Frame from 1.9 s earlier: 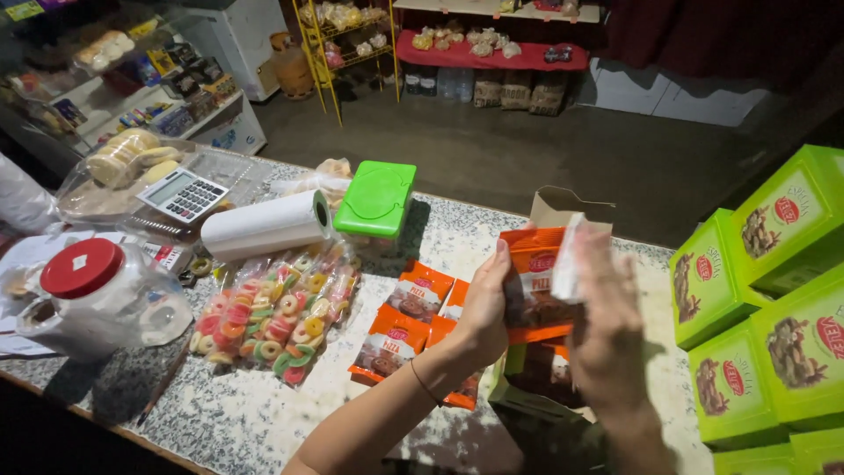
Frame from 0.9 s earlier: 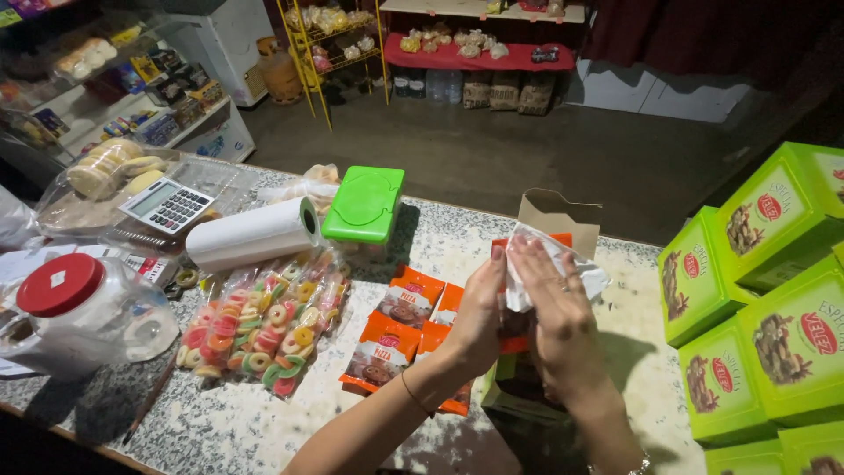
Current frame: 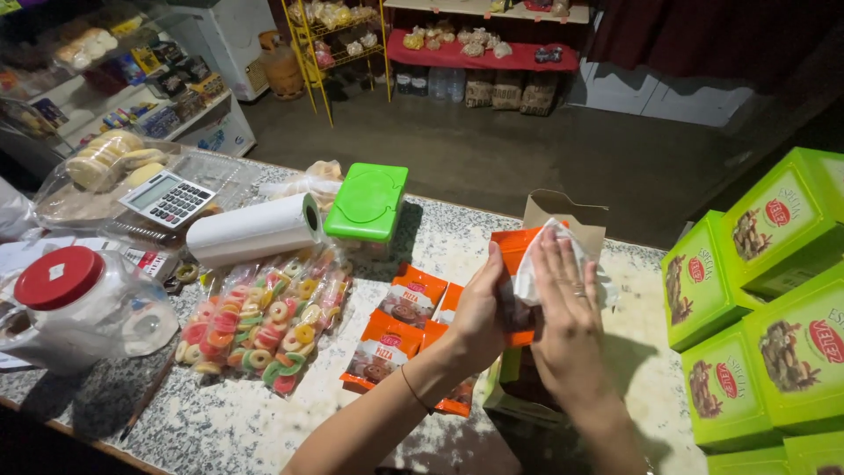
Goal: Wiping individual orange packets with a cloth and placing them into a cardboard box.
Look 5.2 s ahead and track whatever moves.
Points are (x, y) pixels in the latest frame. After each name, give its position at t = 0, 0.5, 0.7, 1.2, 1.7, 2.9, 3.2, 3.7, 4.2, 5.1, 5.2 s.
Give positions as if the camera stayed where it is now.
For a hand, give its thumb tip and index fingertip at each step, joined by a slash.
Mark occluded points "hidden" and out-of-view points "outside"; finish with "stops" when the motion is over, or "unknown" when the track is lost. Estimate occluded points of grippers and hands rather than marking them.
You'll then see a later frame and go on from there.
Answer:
white wiping cloth: (551, 268) (534, 287) (545, 281) (568, 264) (537, 284) (583, 268) (543, 285) (524, 308) (575, 281) (549, 310) (532, 317)
orange pizza seasoning packet: (517, 284) (529, 262) (524, 269) (529, 278) (513, 258) (514, 267) (506, 253) (506, 250) (506, 257) (502, 249) (500, 249)
left hand: (501, 246)/(544, 258) (474, 235)/(524, 257) (494, 239)/(534, 264) (498, 232)/(510, 258) (481, 234)/(533, 259) (468, 226)/(524, 238) (496, 240)/(529, 252) (477, 229)/(521, 254) (487, 227)/(523, 246) (477, 228)/(507, 252) (478, 228)/(519, 247)
right hand: (561, 307)/(540, 244) (536, 334)/(490, 275) (555, 323)/(510, 262) (598, 303)/(564, 246) (542, 326)/(503, 261) (612, 311)/(584, 247) (552, 322)/(509, 264) (533, 350)/(477, 296) (604, 323)/(558, 257) (523, 333)/(505, 306) (551, 348)/(492, 320)

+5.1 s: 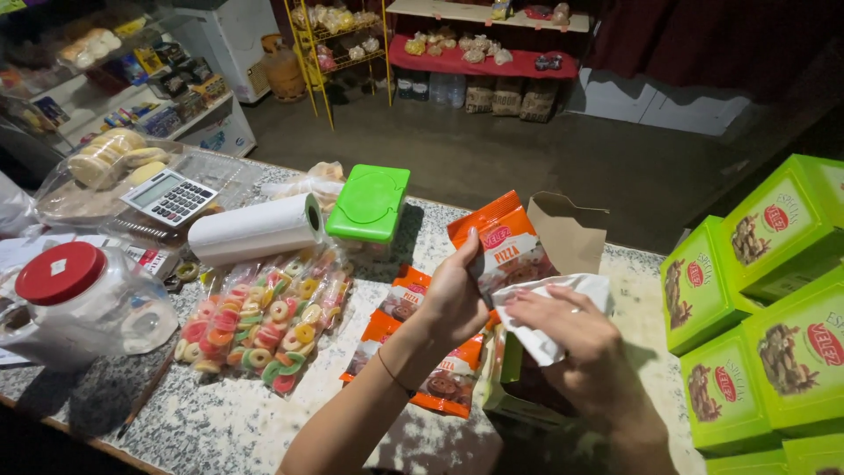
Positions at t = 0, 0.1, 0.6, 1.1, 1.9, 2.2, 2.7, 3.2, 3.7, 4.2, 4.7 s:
white wiping cloth: (551, 310) (535, 317) (617, 285) (529, 283) (550, 287) (605, 318) (621, 296) (537, 288) (544, 284) (559, 278) (550, 275)
orange pizza seasoning packet: (504, 251) (502, 250) (515, 262) (524, 247) (523, 241) (553, 263) (513, 266) (534, 258) (537, 263) (529, 282) (523, 299)
left hand: (479, 230)/(510, 254) (480, 230)/(521, 249) (481, 230)/(519, 242) (471, 224)/(523, 275) (511, 234)/(524, 256) (533, 259)/(532, 227) (505, 238)/(481, 272) (478, 238)/(543, 232) (473, 246)/(558, 241) (518, 251)/(568, 257) (510, 251)/(527, 295)
right hand: (525, 334)/(508, 306) (553, 348)/(494, 320) (586, 295)/(588, 267) (488, 329)/(485, 270) (539, 310)/(543, 268) (587, 292)/(590, 285) (617, 277)/(637, 268) (529, 318)/(507, 269) (530, 313)/(506, 261) (527, 306)/(524, 253) (519, 299)/(550, 245)

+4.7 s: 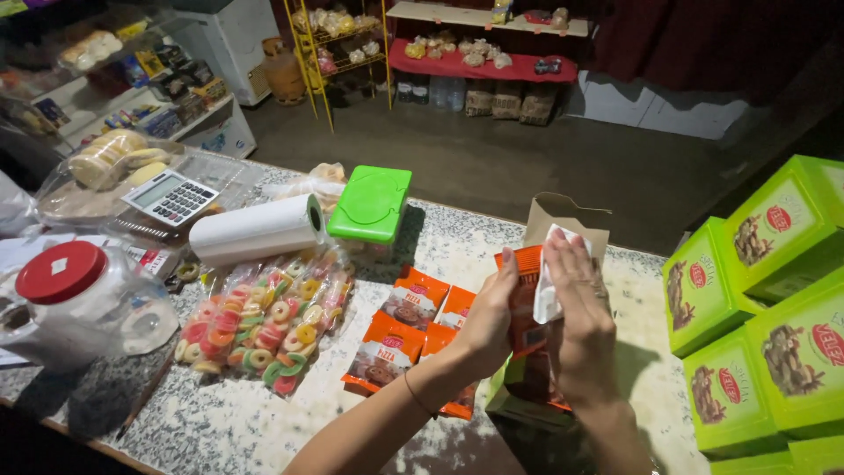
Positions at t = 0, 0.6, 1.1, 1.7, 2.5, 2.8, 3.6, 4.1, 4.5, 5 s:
white wiping cloth: (554, 274) (552, 277) (539, 294) (559, 284) (553, 288) (562, 283) (548, 282) (543, 285) (539, 294) (558, 298)
orange pizza seasoning packet: (526, 298) (518, 285) (515, 259) (513, 275) (501, 268) (514, 274) (512, 253) (503, 247) (508, 244) (498, 243)
left hand: (513, 250)/(530, 295) (492, 236)/(544, 240) (482, 229)/(510, 269) (468, 224)/(526, 230) (463, 222)/(511, 210) (499, 230)/(524, 251) (505, 232)/(540, 260) (480, 225)/(527, 246) (483, 229)/(522, 270) (460, 219)/(517, 220)
right hand: (522, 299)/(554, 244) (543, 294)/(560, 244) (539, 336)/(496, 275) (592, 306)/(544, 260) (557, 315)/(512, 269) (585, 318)/(538, 258) (550, 322)/(512, 263) (559, 324)/(505, 269) (543, 337)/(491, 273) (542, 313)/(509, 292)

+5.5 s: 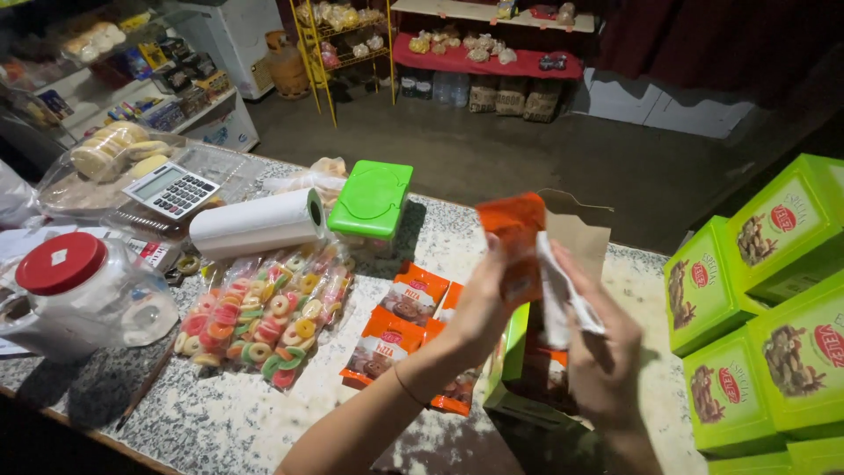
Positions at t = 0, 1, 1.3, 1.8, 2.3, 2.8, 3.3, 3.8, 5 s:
white wiping cloth: (562, 293) (602, 314) (558, 326) (587, 325) (569, 312) (584, 306) (609, 300) (538, 297) (565, 275)
orange pizza seasoning packet: (516, 247) (557, 349) (539, 358) (537, 366) stops
orange pizza seasoning packet: (452, 383) (452, 383) (441, 373) (448, 364) (445, 293) (495, 294) (524, 301) (521, 270) (540, 303)
left hand: (497, 240)/(556, 247) (471, 286)/(462, 283) (460, 317)/(457, 317) (435, 309)/(440, 323) (447, 273)/(441, 286) (515, 252)/(511, 220) (527, 248)/(547, 269) (505, 234)/(522, 272) (519, 246)/(558, 271)
right hand: (569, 308)/(556, 261) (582, 320)/(576, 286) (572, 350)/(545, 311) (595, 341)/(591, 254) (595, 321)/(575, 252) (573, 283)/(576, 251) (566, 280)/(582, 250) (524, 293)/(528, 264) (531, 294)/(541, 249)

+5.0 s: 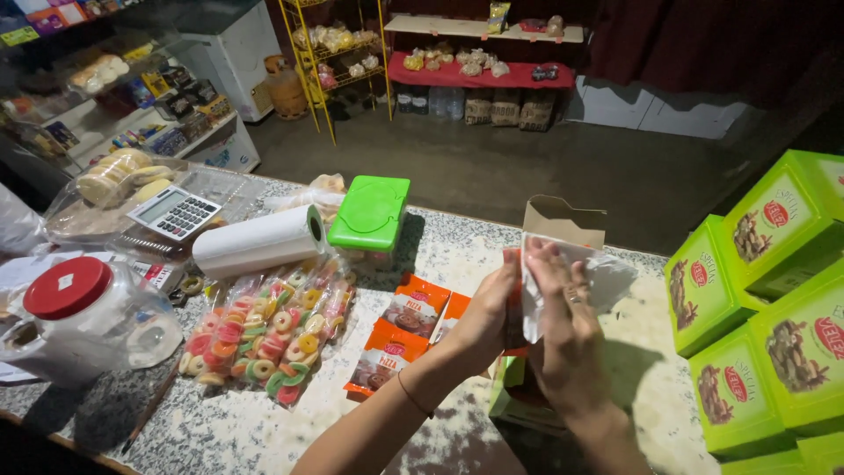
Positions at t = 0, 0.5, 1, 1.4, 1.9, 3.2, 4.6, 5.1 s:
white wiping cloth: (561, 280) (563, 274) (581, 283) (550, 283) (540, 289) (548, 281) (538, 296) (558, 282)
orange pizza seasoning packet: (520, 303) (525, 297) (527, 287) (522, 282) (525, 266) (512, 276) (512, 259) (505, 270)
left hand: (514, 252)/(555, 276) (526, 261)/(551, 265) (510, 247)/(539, 230) (493, 234)/(529, 219) (468, 230)/(533, 224) (489, 235)/(507, 217) (480, 232)/(523, 274) (474, 229)/(513, 235)
right hand: (528, 299)/(535, 254) (556, 301)/(563, 245) (584, 309)/(589, 240) (564, 308)/(544, 257) (514, 325)/(493, 276) (543, 317)/(532, 256) (505, 325)/(488, 279) (545, 309)/(529, 257)

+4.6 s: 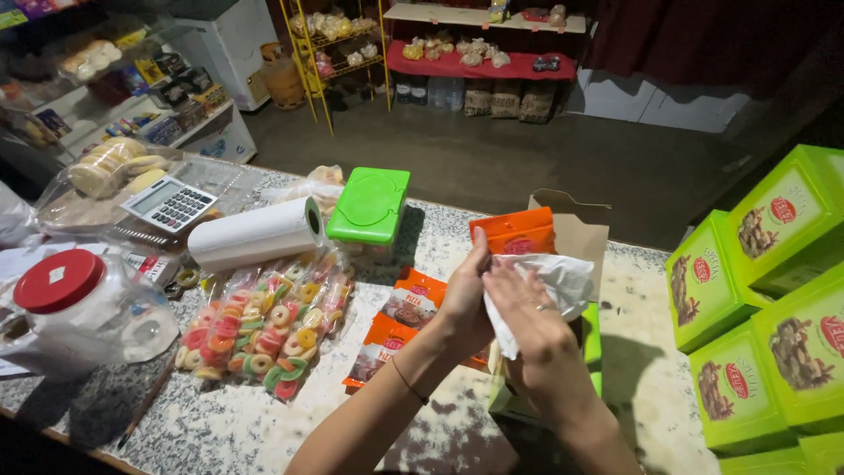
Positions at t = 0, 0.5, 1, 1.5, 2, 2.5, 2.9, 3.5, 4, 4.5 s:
white wiping cloth: (541, 293) (561, 279) (534, 294) (554, 286) (516, 311) (562, 292) (595, 284) (524, 295) (547, 275) (572, 313)
orange pizza seasoning packet: (514, 255) (508, 266) (503, 255) (493, 252) (490, 247) (485, 245) (492, 247) (500, 242) (508, 252) (559, 264)
left hand: (482, 226)/(525, 270) (475, 223)/(514, 230) (469, 220)/(517, 254) (452, 211)/(507, 230) (450, 210)/(513, 227) (444, 204)/(509, 212) (446, 210)/(518, 220) (461, 212)/(505, 243) (480, 223)/(550, 244) (536, 258)/(540, 217)
right hand: (507, 323)/(489, 275) (547, 306)/(531, 253) (517, 330)/(478, 279) (536, 306)/(512, 281) (487, 345)/(463, 316) (535, 320)/(512, 300) (595, 305)/(567, 272) (490, 331)/(473, 282) (487, 328)/(510, 250) (552, 286)/(543, 268)

